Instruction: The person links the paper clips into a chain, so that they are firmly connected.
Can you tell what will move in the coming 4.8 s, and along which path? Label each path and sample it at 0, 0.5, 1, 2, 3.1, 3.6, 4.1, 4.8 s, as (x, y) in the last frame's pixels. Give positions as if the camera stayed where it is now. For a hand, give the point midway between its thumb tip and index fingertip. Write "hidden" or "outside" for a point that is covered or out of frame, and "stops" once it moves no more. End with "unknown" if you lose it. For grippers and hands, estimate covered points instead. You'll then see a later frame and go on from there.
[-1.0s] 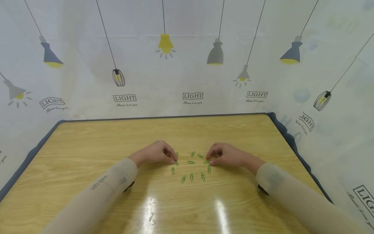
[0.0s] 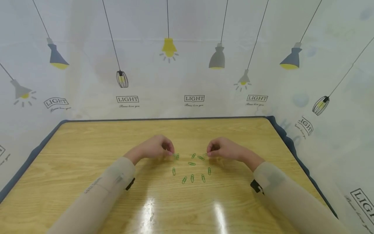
green paper clip: (176, 156) (183, 147) (187, 147) (186, 147) (189, 147) hidden hidden hidden
green paper clip: (205, 154) (195, 143) (189, 143) (190, 146) (192, 147) (192, 146) (187, 148) (185, 149)
left hand: (175, 153) (181, 144) (184, 144) (184, 144) (193, 147) (190, 146) (186, 147) (184, 146)
right hand: (207, 153) (197, 142) (192, 143) (192, 145) (193, 146) (195, 146) (206, 157) (208, 165)

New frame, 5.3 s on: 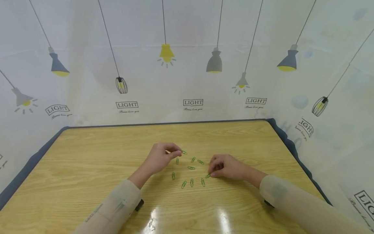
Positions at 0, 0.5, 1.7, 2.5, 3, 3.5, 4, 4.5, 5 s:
green paper clip: (208, 175) (209, 160) (187, 148) (189, 151) (191, 150) (189, 146) (188, 146) (187, 147) (184, 145)
left hand: (183, 151) (182, 151) (184, 151) (184, 152) (183, 153) (186, 152) (189, 145) (187, 146) (183, 144)
right hand: (209, 172) (210, 158) (189, 147) (191, 148) (193, 148) (192, 144) (191, 145) (191, 146) (194, 144)

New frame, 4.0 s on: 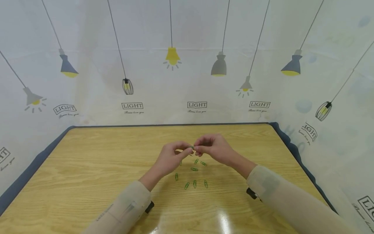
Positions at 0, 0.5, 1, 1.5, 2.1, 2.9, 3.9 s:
green paper clip: (203, 164) (203, 164) (203, 164) (203, 164) (204, 164) (204, 156) (188, 145)
left hand: (193, 147) (191, 148) (187, 145) stops
right hand: (195, 147) (195, 147) (198, 146) (203, 159) (204, 162) (205, 153) (190, 143)

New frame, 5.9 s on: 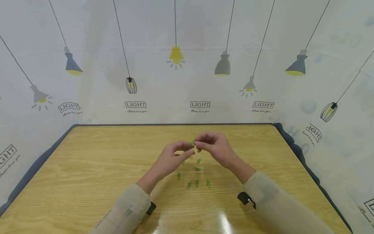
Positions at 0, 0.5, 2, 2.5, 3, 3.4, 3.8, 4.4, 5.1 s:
green paper clip: (192, 142) (192, 144) (188, 144) (188, 144) (189, 145) (188, 146) (189, 148) stops
green paper clip: (208, 184) (208, 184) (208, 184) (208, 184) (208, 184) (208, 173) (197, 145) (191, 147) (192, 149)
left hand: (194, 147) (193, 143) (186, 144) (186, 145) (187, 146) (187, 146) (187, 148) stops
right hand: (195, 142) (194, 143) (204, 170) (207, 179) (209, 179) (208, 168) (199, 143) (192, 144) (194, 145)

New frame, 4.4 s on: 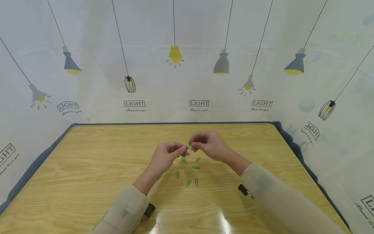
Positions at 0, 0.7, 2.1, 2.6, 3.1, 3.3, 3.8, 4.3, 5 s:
green paper clip: (198, 159) (198, 159) (198, 159) (198, 159) (198, 159) (197, 159) (199, 160) (195, 154) (192, 141)
right hand: (191, 143) (193, 144) (195, 142) (195, 144) (197, 156) (197, 157) (199, 158) (196, 151) (193, 138)

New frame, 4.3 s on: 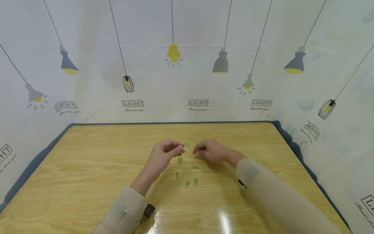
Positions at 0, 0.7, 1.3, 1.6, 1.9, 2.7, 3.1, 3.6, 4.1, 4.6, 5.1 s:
green paper clip: (195, 154) (191, 141) (187, 141) (186, 141) (187, 142) (189, 140) (188, 140) (186, 141) (184, 139) (182, 141) (182, 143)
right hand: (196, 151) (192, 138) (189, 137) (189, 138) (188, 139) (192, 137) (190, 138) (189, 138) (187, 137) (192, 153) (196, 166)

